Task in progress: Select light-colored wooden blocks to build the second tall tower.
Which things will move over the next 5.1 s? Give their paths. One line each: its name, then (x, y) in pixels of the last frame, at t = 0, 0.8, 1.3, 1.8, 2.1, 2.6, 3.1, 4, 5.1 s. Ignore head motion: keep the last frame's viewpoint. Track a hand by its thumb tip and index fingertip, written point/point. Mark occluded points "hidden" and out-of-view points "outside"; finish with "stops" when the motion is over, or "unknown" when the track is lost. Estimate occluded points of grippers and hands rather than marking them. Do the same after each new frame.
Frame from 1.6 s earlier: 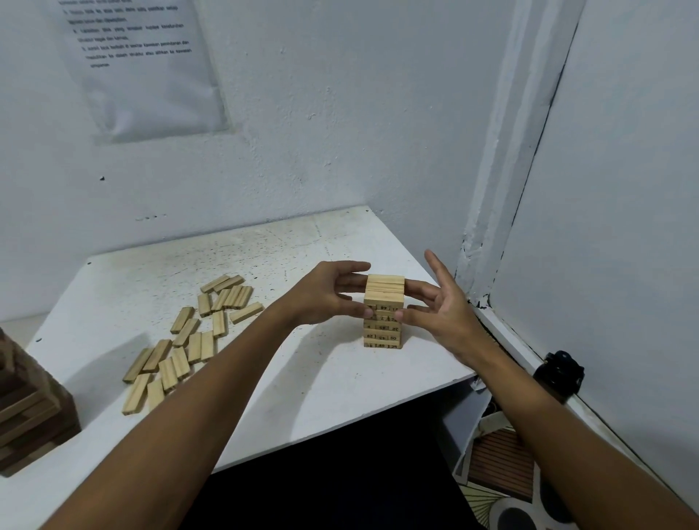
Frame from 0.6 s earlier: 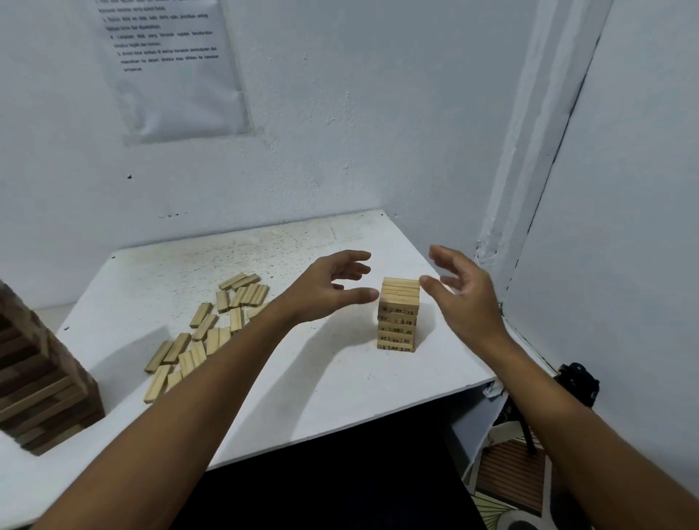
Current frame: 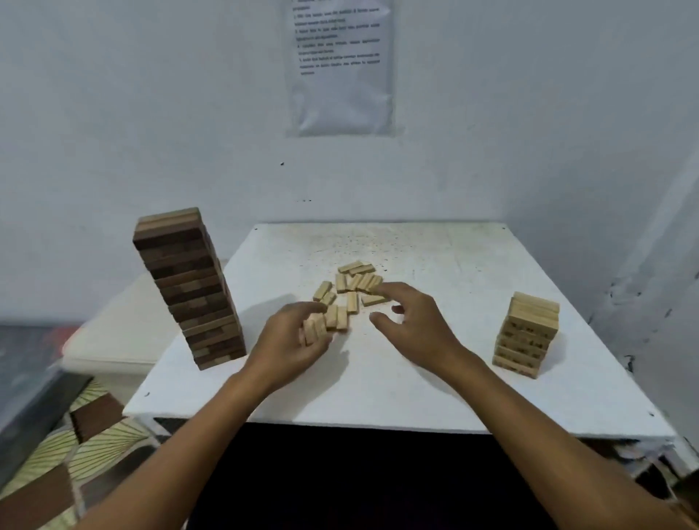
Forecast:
set of three light wooden blocks: (309, 331) (297, 350) (303, 369) (307, 376) (308, 375) (318, 376) (340, 380) (344, 382) (540, 296)
left hand: (331, 335)/(327, 310) (298, 371)/(301, 359) (305, 386)/(308, 373) (309, 390)/(303, 344) (317, 390)/(306, 330) (325, 391)/(322, 342) (344, 399)/(342, 344) (346, 400)/(341, 339) (527, 311)/(536, 256)
right hand: (372, 313)/(368, 288) (316, 353)/(304, 335) (325, 371)/(310, 360) (324, 388)/(311, 359) (328, 388)/(313, 339) (335, 390)/(322, 342) (355, 395)/(343, 345) (350, 400)/(340, 334) (536, 314)/(543, 260)

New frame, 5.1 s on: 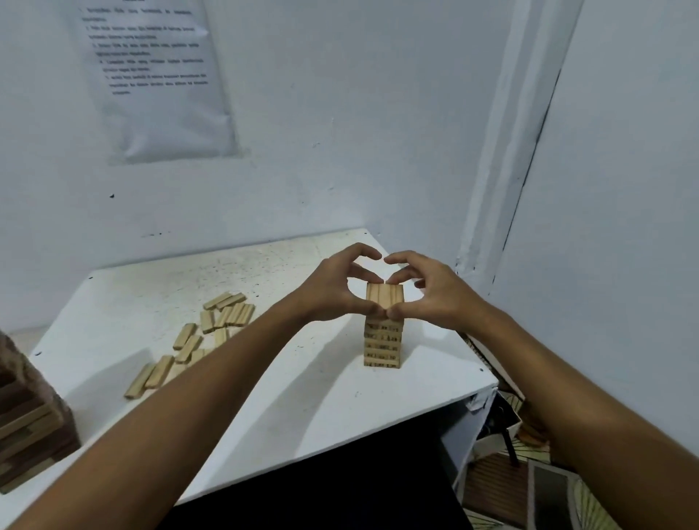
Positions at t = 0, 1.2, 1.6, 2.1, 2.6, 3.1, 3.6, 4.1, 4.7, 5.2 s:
set of three light wooden blocks: (197, 357) (197, 357) (197, 357) (197, 357) (197, 357) (196, 371) (192, 401) (210, 426) (206, 425) (204, 429)
left hand: (379, 311)/(378, 261) (382, 316)/(379, 258) (383, 316)/(382, 264) (351, 287)/(352, 275) (213, 331)/(211, 316) (185, 407)/(181, 367) (190, 427)/(198, 415) (208, 448)/(205, 423) (216, 447)/(201, 377) (175, 407)/(173, 355)
right hand: (386, 313)/(384, 263) (386, 318)/(386, 274) (383, 318)/(385, 271) (387, 288)/(386, 265) (258, 314)/(251, 289) (196, 379)/(192, 349) (214, 411)/(190, 387) (223, 430)/(197, 403) (238, 410)/(221, 414) (214, 371)/(213, 350)

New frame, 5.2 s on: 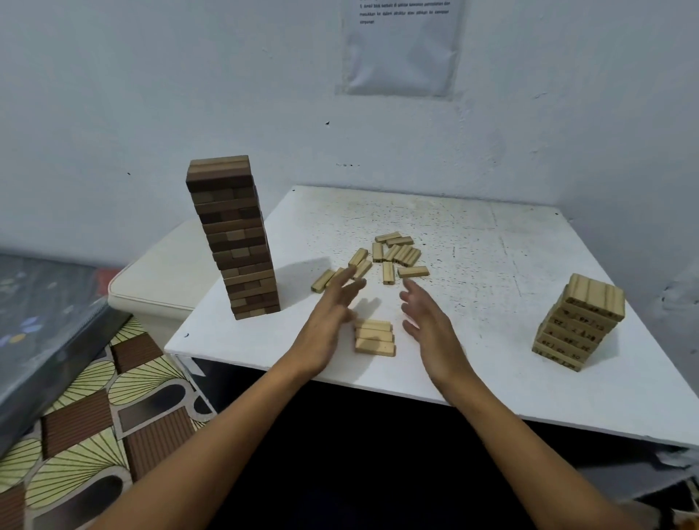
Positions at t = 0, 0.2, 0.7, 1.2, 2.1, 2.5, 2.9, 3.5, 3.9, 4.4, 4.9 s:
set of three light wooden blocks: (375, 338) (375, 338) (375, 338) (375, 337) (375, 338) (375, 338) (373, 338) (374, 336) (374, 336) (379, 327) (520, 250)
left hand: (360, 310)/(364, 268) (348, 278)/(353, 266) (348, 288)/(356, 271) (363, 349)/(363, 310) (339, 289)/(345, 270) (339, 293)/(354, 269) (345, 294)/(354, 271) (365, 352)/(368, 295) (365, 352)/(362, 298) (372, 345)/(365, 286) (501, 268)/(493, 208)
right hand: (397, 293)/(395, 276) (421, 280)/(410, 263) (399, 285)/(400, 266) (382, 351)/(383, 289) (418, 285)/(422, 265) (413, 285)/(421, 270) (398, 285)/(415, 271) (381, 359)/(392, 280) (383, 356)/(395, 279) (387, 346)/(393, 278) (529, 274)/(548, 205)

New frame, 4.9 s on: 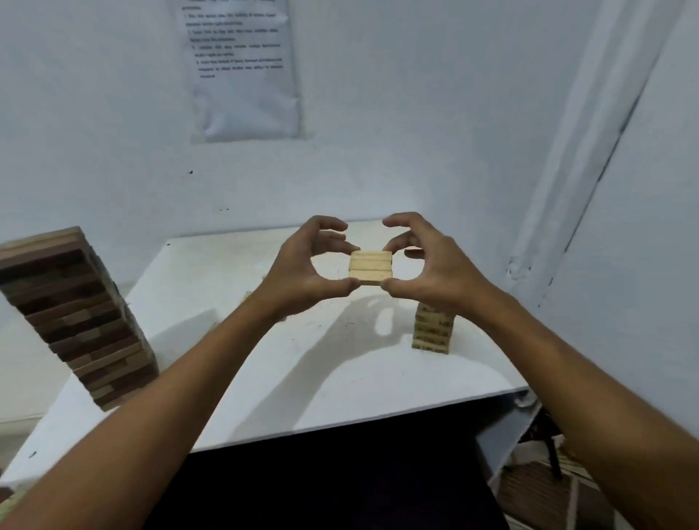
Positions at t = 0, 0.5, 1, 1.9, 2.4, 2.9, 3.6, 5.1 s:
set of three light wooden blocks: (370, 267) (447, 273) (444, 280) stops
left hand: (360, 285)/(344, 234) (437, 286)/(427, 241) (435, 290)/(427, 243) (430, 264)/(427, 253) (413, 258)/(420, 265) (416, 261)/(430, 262) (418, 259)/(429, 264) (286, 306)/(274, 283)
right hand: (382, 286)/(382, 226) (452, 289)/(461, 240) (451, 295)/(459, 246) (465, 262)/(462, 250) (481, 272)/(446, 277) (480, 263)/(450, 265) (471, 267)/(425, 277) (331, 281)/(331, 249)

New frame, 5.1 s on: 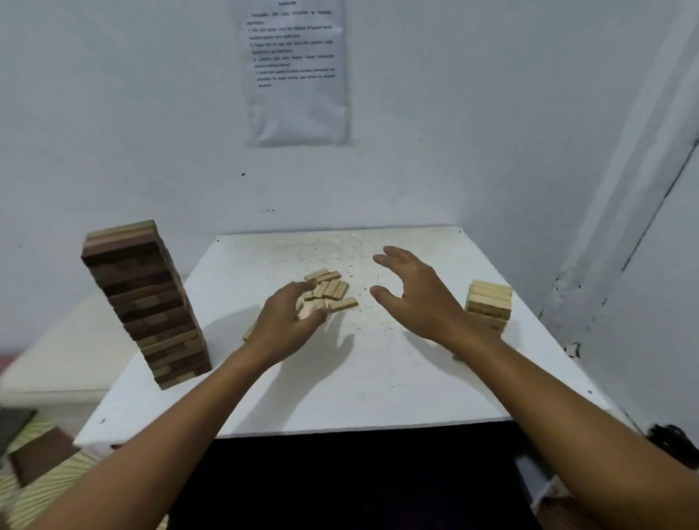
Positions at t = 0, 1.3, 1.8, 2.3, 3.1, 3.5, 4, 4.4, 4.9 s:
set of three light wooden blocks: (252, 330) (290, 351) (302, 373) (300, 375) (299, 375) (299, 375) (303, 365) (363, 296) (472, 278)
left hand: (326, 308)/(315, 284) (275, 373)/(284, 365) (302, 399)/(293, 386) (299, 406)/(283, 334) (296, 396)/(286, 335) (296, 394)/(286, 335) (300, 387)/(289, 323) (362, 318)/(356, 247) (474, 293)/(472, 229)
right hand: (372, 286)/(373, 254) (300, 361)/(285, 361) (313, 380)/(303, 381) (308, 396)/(296, 338) (303, 391)/(292, 330) (303, 391)/(290, 329) (307, 383)/(292, 327) (370, 314)/(360, 256) (483, 293)/(482, 240)

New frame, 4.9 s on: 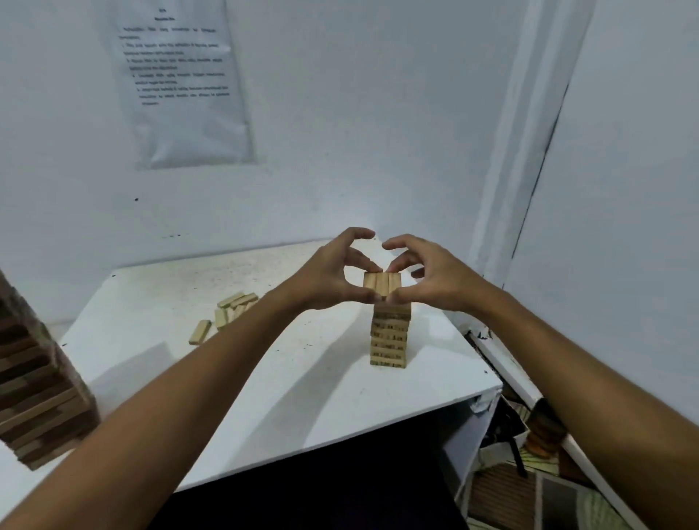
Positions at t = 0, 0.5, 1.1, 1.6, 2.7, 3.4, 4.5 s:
set of three light wooden blocks: (382, 284) (393, 292) (394, 294) (394, 294) stops
left hand: (379, 300)/(373, 239) (392, 302)/(386, 247) (393, 305)/(389, 250) (394, 306)/(389, 251) (396, 307)/(394, 257) (395, 299)/(389, 253) (211, 361)/(201, 326)
right hand: (387, 299)/(382, 249) (398, 304)/(397, 257) (399, 307)/(398, 258) (399, 307)/(398, 258) (398, 307)/(397, 260) (397, 296)/(398, 257) (234, 354)/(237, 322)

